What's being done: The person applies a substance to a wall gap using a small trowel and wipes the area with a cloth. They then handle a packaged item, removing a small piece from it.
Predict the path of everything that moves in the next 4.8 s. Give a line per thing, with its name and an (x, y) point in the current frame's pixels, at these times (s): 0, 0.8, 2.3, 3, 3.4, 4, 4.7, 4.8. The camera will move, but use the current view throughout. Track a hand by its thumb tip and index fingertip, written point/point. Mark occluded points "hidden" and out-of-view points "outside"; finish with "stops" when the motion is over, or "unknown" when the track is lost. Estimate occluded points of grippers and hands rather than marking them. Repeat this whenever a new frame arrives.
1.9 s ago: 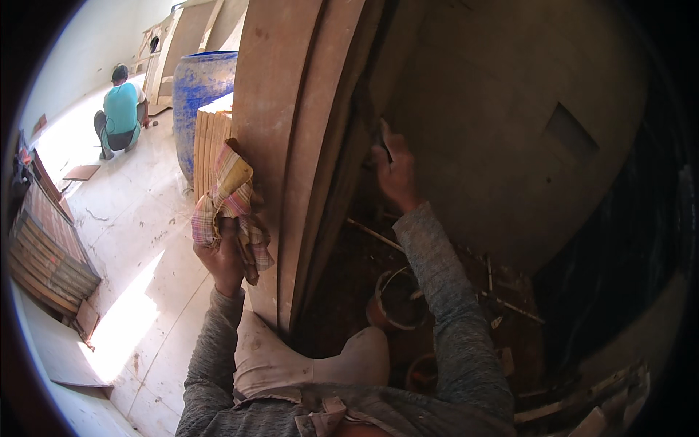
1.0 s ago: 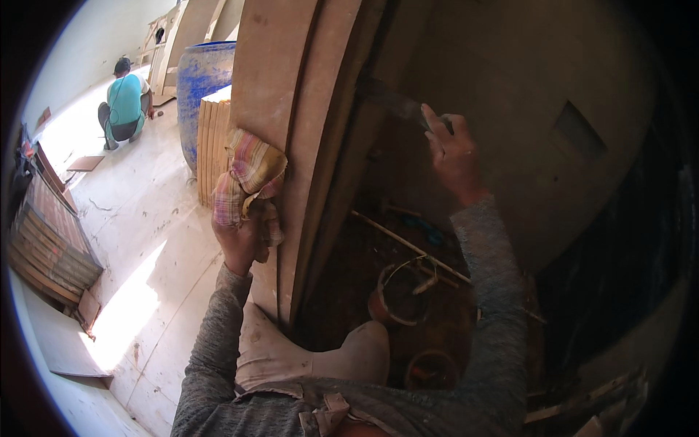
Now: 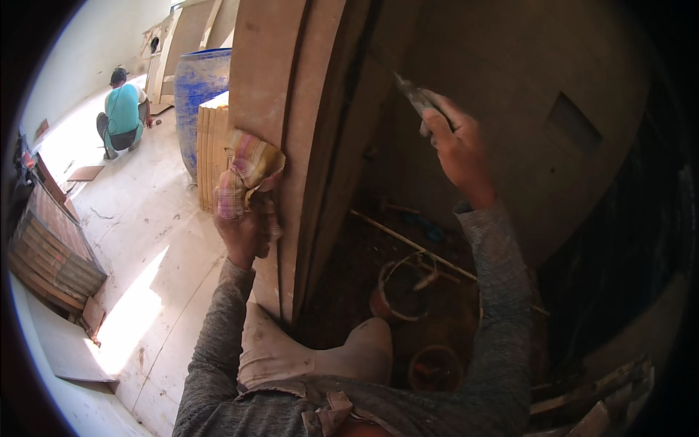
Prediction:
small putty knife: (410, 90) (396, 140) (397, 126) (412, 115) (441, 39) (425, 44) (386, 159) (387, 151)
right hand: (429, 115)/(422, 101) (414, 158)/(407, 141) (430, 153)/(413, 128) (435, 146)/(433, 118) (450, 51)/(446, 46) (436, 61)/(438, 55) (397, 182)/(400, 163) (397, 177)/(400, 157)

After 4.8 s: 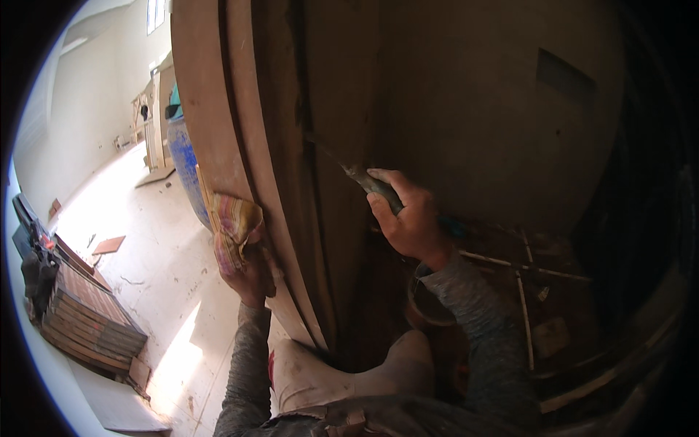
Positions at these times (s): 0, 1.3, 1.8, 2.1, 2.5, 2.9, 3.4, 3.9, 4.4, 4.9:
yellow and pink plaid cloth: (236, 227) (217, 227) (213, 232) (178, 239) (184, 239) (188, 241) (189, 238) (212, 244) (223, 239) (223, 237)
small putty knife: (357, 174) (459, 245) (434, 302) (428, 299) (421, 299) (430, 298) (432, 303) (437, 302) (453, 297) (439, 286)
left hand: (243, 242)/(230, 228) (232, 238)/(220, 230) (233, 236)/(212, 225) (209, 246)/(182, 234) (220, 251)/(186, 237) (224, 253)/(187, 235) (228, 251)/(189, 234) (225, 251)/(197, 241) (236, 250)/(222, 241) (238, 248)/(221, 239)
right hand: (373, 197)/(372, 176) (471, 253)/(463, 253) (438, 298)/(437, 302) (430, 297)/(432, 301) (421, 296)/(428, 298) (438, 298)/(438, 300) (429, 300)/(431, 303) (443, 298)/(441, 300) (464, 301)/(457, 300) (447, 287)/(441, 283)

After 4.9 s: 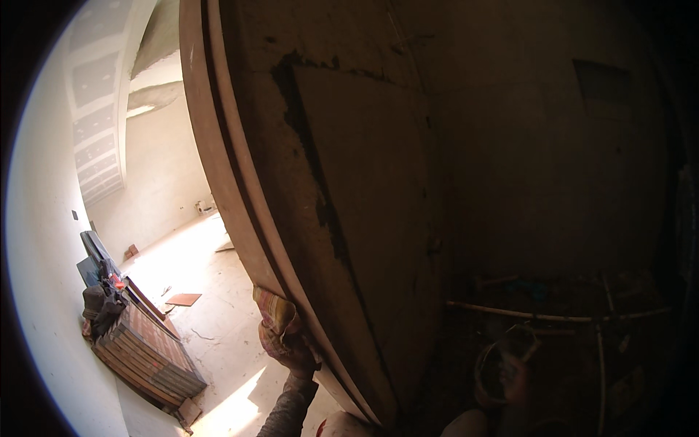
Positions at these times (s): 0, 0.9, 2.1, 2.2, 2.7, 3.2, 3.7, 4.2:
yellow and pink plaid cloth: (276, 318) (286, 314) (289, 313) stops
small putty knife: (508, 361) (426, 289) (398, 259) (397, 258) (402, 266) (406, 284) (408, 303) (407, 281)
left hand: (289, 330)/(275, 320) (299, 327)/(282, 314) (303, 326)/(285, 309) (302, 326)/(285, 310) (303, 325)/(285, 311) (300, 326)/(287, 312) (305, 325)/(286, 311) (297, 325)/(288, 312)
right hand: (515, 361)/(510, 357) (457, 306)/(439, 300) (430, 266)/(404, 264) (431, 266)/(405, 264) (444, 281)/(416, 275) (441, 295)/(415, 289) (441, 311)/(417, 304) (433, 287)/(408, 285)

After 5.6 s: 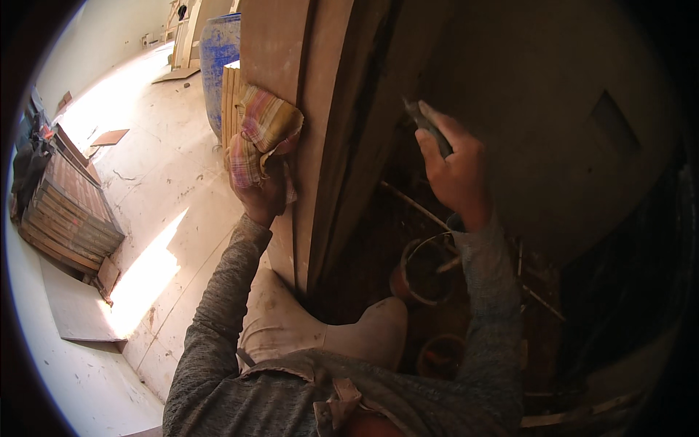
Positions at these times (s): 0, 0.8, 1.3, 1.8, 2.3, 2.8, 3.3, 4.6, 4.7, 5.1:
small putty knife: (418, 116) (384, 189) (387, 183) (378, 169) (386, 169) (383, 184) (371, 212) (368, 179) (373, 183) (377, 194)
right hand: (423, 131)/(422, 106) (393, 205)/(392, 183) (395, 200)/(391, 183) (398, 188)/(384, 174) (419, 194)/(400, 178) (393, 200)/(389, 179) (382, 225)/(377, 206) (385, 191)/(382, 177) (394, 195)/(392, 182) (394, 207)/(392, 192)

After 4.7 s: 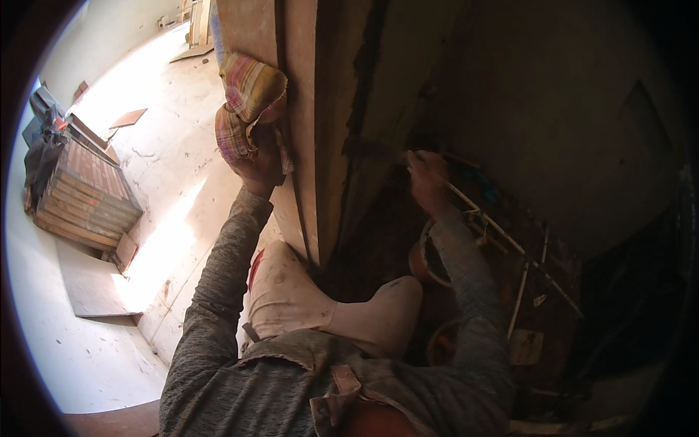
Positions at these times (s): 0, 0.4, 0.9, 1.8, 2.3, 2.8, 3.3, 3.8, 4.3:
small putty knife: (390, 154) (393, 166) (388, 174) (392, 159) (395, 154) (385, 191) (387, 183) (390, 181) (391, 173)
right hand: (413, 168)/(410, 154) (411, 182)/(408, 164) (410, 198)/(401, 174) (416, 187)/(409, 160) (406, 175)/(407, 157) (394, 204)/(396, 187) (402, 198)/(397, 179) (408, 196)/(398, 178) (401, 197)/(403, 173)

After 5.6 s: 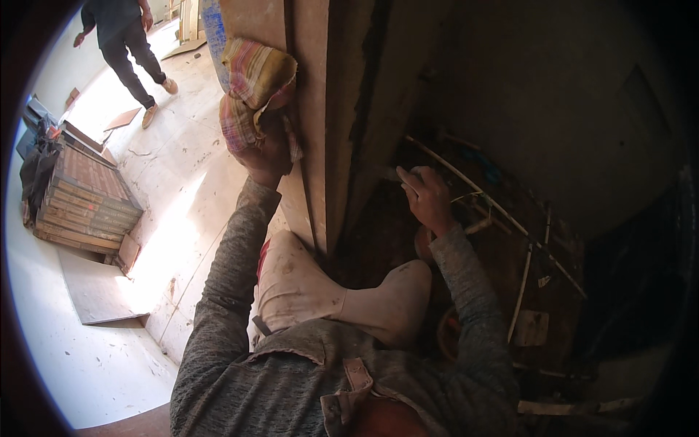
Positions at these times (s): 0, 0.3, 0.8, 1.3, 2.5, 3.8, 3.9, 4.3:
yellow and pink plaid cloth: (256, 88) (253, 89) (257, 89) (252, 90) (244, 83) (371, 200) (371, 217) (419, 150)
small putty knife: (392, 175) (392, 175) (390, 178) (392, 197) (442, 274) hidden hidden hidden
left hand: (265, 105)/(259, 89) (263, 106)/(257, 90) (264, 105)/(252, 87) (264, 103)/(253, 88) (278, 78)/(259, 61) (363, 231)/(356, 197) (370, 240)/(367, 203) (302, 122)/(251, 79)
right hand: (407, 187)/(400, 170) (410, 192)/(404, 174) (406, 195)/(402, 174) (404, 209)/(402, 194) (438, 286)/(448, 279) (380, 244)/(375, 229) (367, 234)/(367, 222) (432, 151)/(428, 144)

